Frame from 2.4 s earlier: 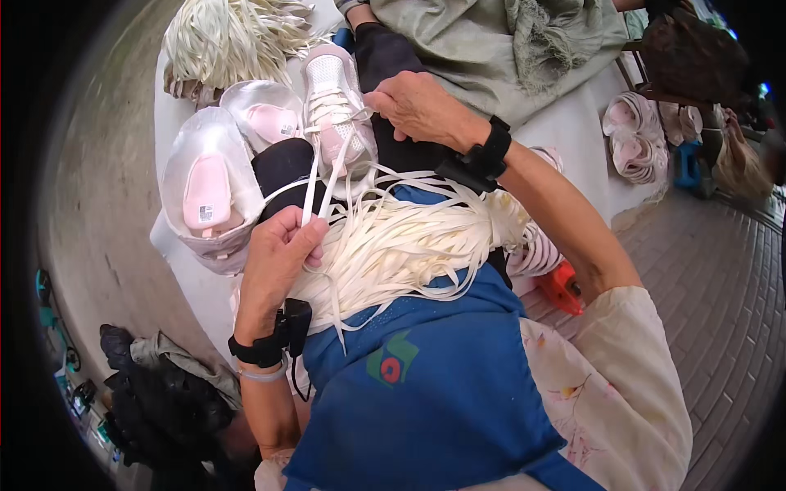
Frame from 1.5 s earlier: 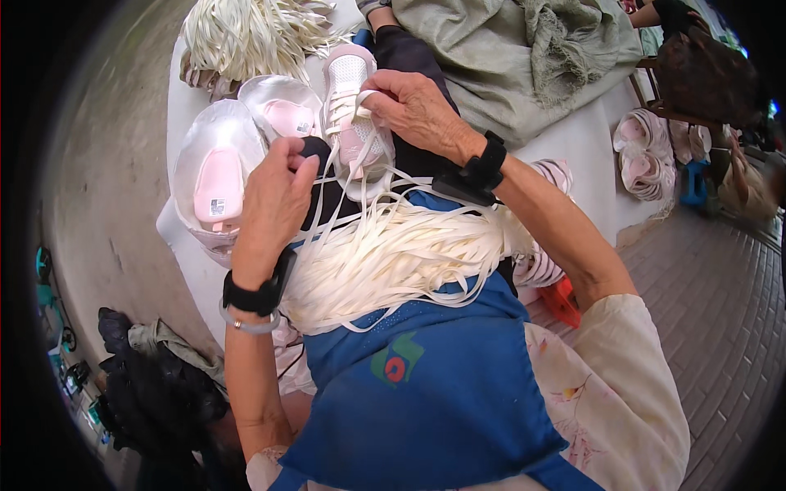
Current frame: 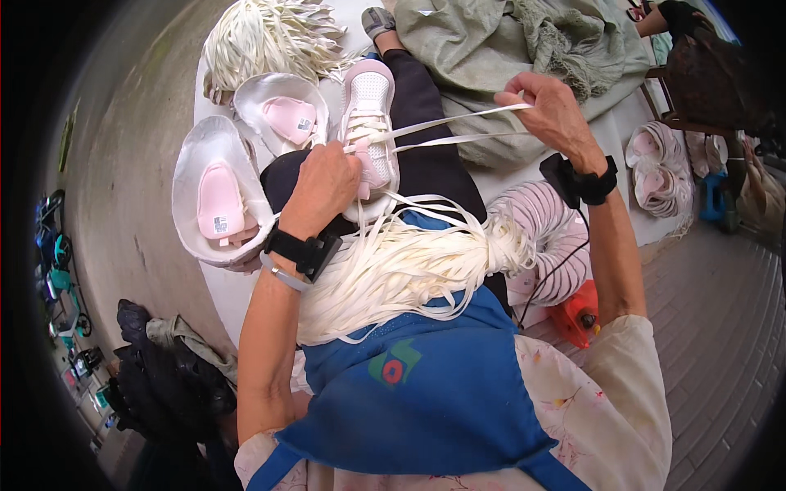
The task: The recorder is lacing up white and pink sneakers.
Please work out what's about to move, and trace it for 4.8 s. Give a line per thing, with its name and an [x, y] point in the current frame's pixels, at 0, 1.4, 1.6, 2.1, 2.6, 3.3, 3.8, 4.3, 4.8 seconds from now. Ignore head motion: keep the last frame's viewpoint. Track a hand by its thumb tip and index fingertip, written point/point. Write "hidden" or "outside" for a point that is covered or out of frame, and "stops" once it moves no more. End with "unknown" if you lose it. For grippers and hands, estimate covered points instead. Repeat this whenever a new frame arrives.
white and pink sneaker upper: [370, 133] [351, 133] [351, 124] [363, 129] [356, 128] [355, 135] [354, 111] [351, 146] [350, 142]
flat white shoelace: [424, 129] [419, 116] [374, 129] [411, 113] [344, 157] [341, 156] [326, 185] [338, 146] [324, 138]
left hand: [346, 171]/[336, 170] [349, 172]/[362, 177] [356, 165]/[362, 175] [358, 165]/[375, 167] [347, 168]/[369, 162] [280, 166]/[289, 171] [314, 157]/[316, 160] [336, 159]/[334, 155] [312, 135]/[318, 144]
right hand: [499, 97]/[513, 99] [502, 128]/[509, 129] [387, 166]/[400, 141] [437, 160]/[451, 161] [376, 189]/[373, 181] [373, 136]/[373, 130] [337, 160]/[340, 150] [339, 132]/[338, 140] [346, 127]/[350, 133]

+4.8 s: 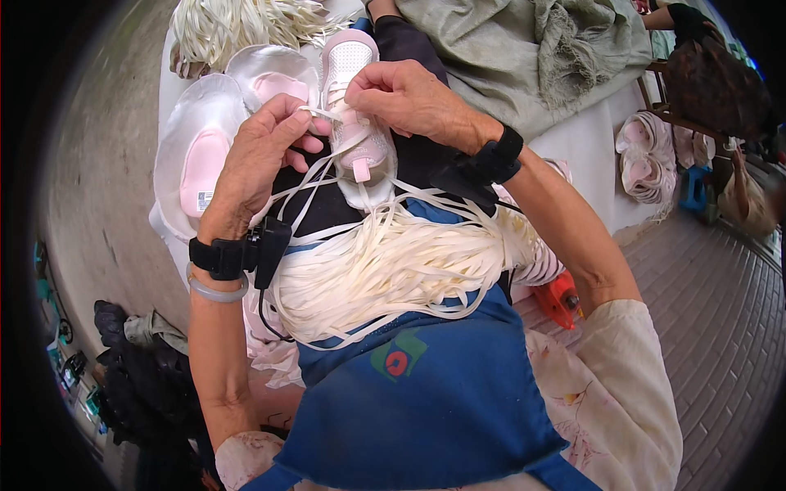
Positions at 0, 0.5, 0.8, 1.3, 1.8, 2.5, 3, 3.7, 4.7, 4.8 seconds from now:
flat white shoelace: [325, 115] [321, 106] [321, 89] [292, 104] [282, 80] [271, 121] [353, 105] [346, 115] [354, 108] [354, 113]
left hand: [312, 110]/[318, 121] [323, 127]/[319, 118] [305, 92]/[304, 127] [233, 53]/[238, 60] [227, 32]/[238, 42] [192, 134]/[185, 122] [359, 188]/[363, 135] [352, 190]/[350, 153] [363, 202]/[372, 149] [352, 183]/[355, 137]
right hand: [355, 103]/[356, 109] [332, 106]/[336, 118] [338, 98]/[339, 113] [351, 146]/[369, 116] [363, 156]/[368, 113] [377, 150]/[375, 116] [395, 132]/[398, 126] [384, 120]/[389, 122] [387, 112]/[389, 108] [393, 107]/[398, 107]

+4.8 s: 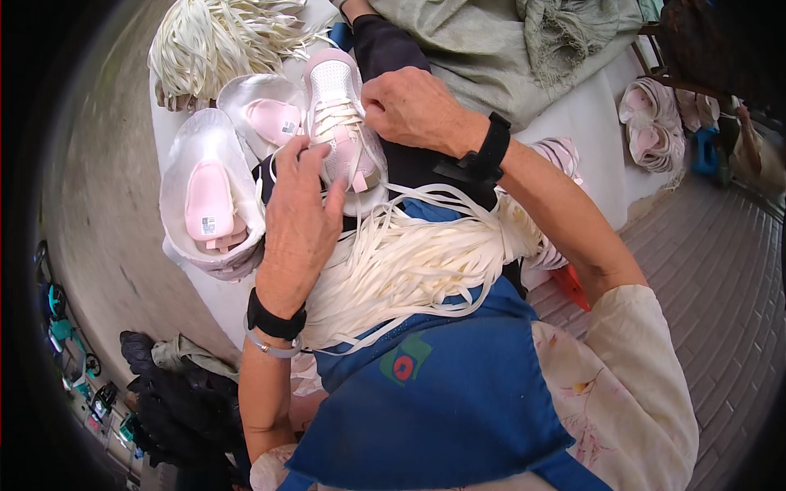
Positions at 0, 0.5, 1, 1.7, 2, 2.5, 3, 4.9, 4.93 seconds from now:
flat white shoelace: [334, 125] [321, 142] [286, 150] [290, 170] [326, 138] [350, 93] [369, 123] [342, 138] [342, 138]
left hand: [343, 194]/[338, 149] [309, 150]/[303, 145] [239, 170]/[246, 192] [185, 247]/[192, 270] [223, 241]/[230, 266] [315, 134]/[305, 149] [321, 142]/[313, 134] [309, 169]/[301, 180] [310, 168]/[301, 178]
right hand: [372, 112]/[378, 111] [367, 119]/[372, 114] [360, 126]/[379, 122] [357, 108]/[363, 103] [353, 77]/[355, 78] [379, 46]/[374, 76] [400, 78]/[418, 91] [371, 150]/[382, 120] [367, 155]/[378, 123]

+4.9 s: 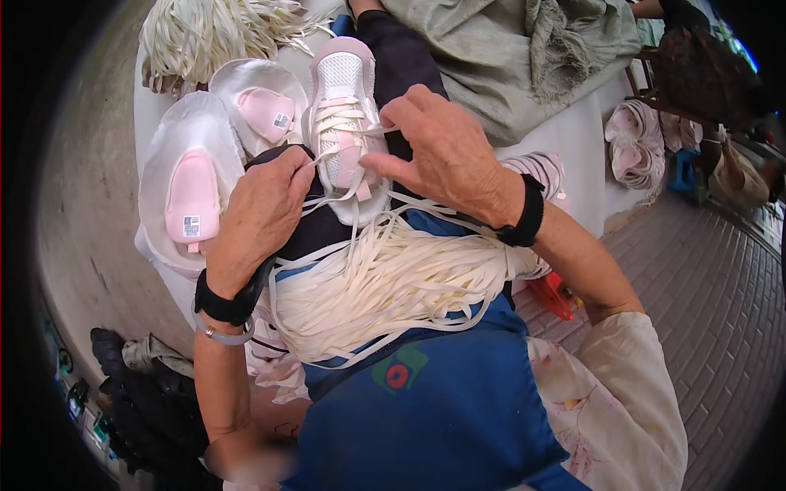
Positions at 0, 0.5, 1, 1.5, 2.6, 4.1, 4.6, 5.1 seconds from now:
flat white shoelace: [349, 137] [306, 158] [277, 175] [334, 135] [341, 130] [332, 143] [324, 148] [330, 154]
left hand: [309, 167]/[297, 176] [242, 196]/[242, 214] [128, 350]/[131, 347] [304, 150]/[301, 136] [326, 158]/[309, 158] [306, 151]/[289, 168] [299, 137]/[288, 155] [336, 156]/[320, 154]
right hand: [375, 158]/[390, 126] [369, 156]/[388, 110] [369, 155]/[384, 109] [375, 125]/[375, 117] [365, 130]/[370, 115] [381, 140]/[387, 135] [367, 108]/[369, 101] [337, 128]/[339, 120]

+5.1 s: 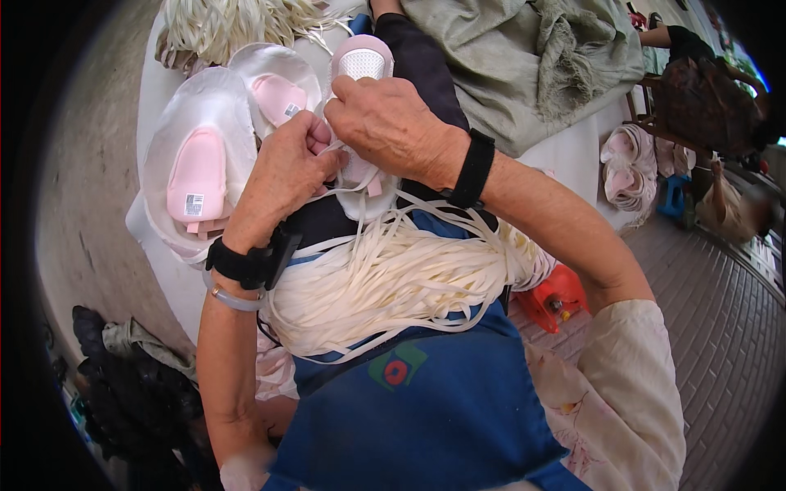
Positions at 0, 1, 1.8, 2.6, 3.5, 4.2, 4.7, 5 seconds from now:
flat white shoelace: [338, 150] [351, 133] [367, 125] [352, 145] [296, 152] [389, 141] [343, 135] [338, 142]
left hand: [344, 152]/[328, 149] [320, 158]/[316, 172] [336, 126]/[333, 118] [345, 140]/[338, 144] [167, 186]/[183, 197] [315, 165]/[313, 152] [292, 122]/[291, 121] [326, 143]/[319, 148]
right hand: [349, 125]/[351, 117] [394, 146]/[406, 144] [386, 158]/[395, 147] [388, 154]/[396, 147] [387, 142]/[397, 141] [532, 203]/[539, 202] [498, 139]/[500, 135] [353, 114]/[354, 108]

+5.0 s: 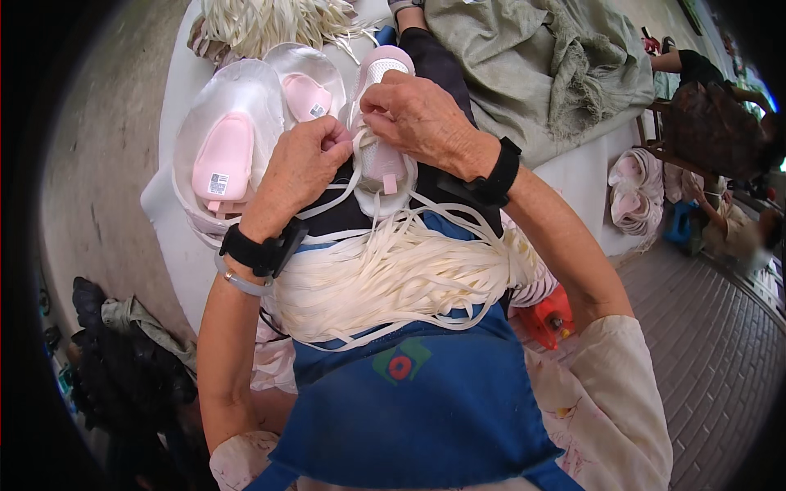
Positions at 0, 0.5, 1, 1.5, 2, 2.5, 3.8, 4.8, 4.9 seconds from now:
flat white shoelace: [359, 141] [361, 141] [364, 143] [358, 137] [375, 112] [380, 121] stops
left hand: [347, 141]/[339, 146] [353, 142]/[351, 142] [353, 148]/[347, 143] [352, 154]/[346, 139] [362, 116]/[359, 116] [365, 115]/[356, 129] [362, 114]/[352, 111] [366, 114]/[353, 126] [364, 108]/[352, 119]
right hand: [375, 116]/[376, 111] [374, 112]/[377, 112] [373, 126]/[370, 114] [376, 108]/[369, 101] [386, 102]/[381, 104] [405, 120]/[406, 116] [412, 110]/[419, 109] [421, 113]/[424, 106] [415, 107]/[415, 99]

